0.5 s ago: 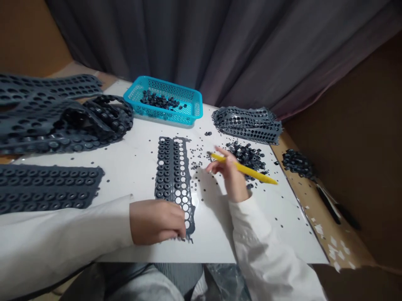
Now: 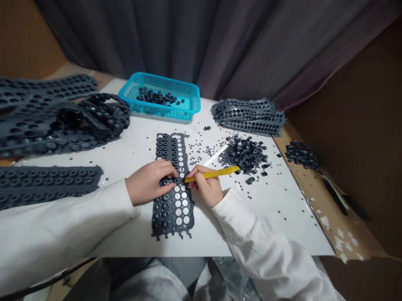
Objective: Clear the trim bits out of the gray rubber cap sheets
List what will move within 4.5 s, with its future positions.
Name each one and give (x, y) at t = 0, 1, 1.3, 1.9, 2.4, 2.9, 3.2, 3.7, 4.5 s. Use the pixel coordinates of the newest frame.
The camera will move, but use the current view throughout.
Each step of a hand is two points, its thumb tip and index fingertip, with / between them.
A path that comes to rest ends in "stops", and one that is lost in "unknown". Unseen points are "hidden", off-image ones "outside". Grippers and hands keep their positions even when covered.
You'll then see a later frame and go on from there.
left hand: (175, 182)/(176, 179) (179, 184)/(179, 182) (178, 180)/(174, 186) (178, 183)/(180, 182) (177, 184)/(178, 182) (180, 181)/(177, 184) (179, 182)/(177, 184) (178, 166)/(177, 168) (170, 159)/(172, 166)

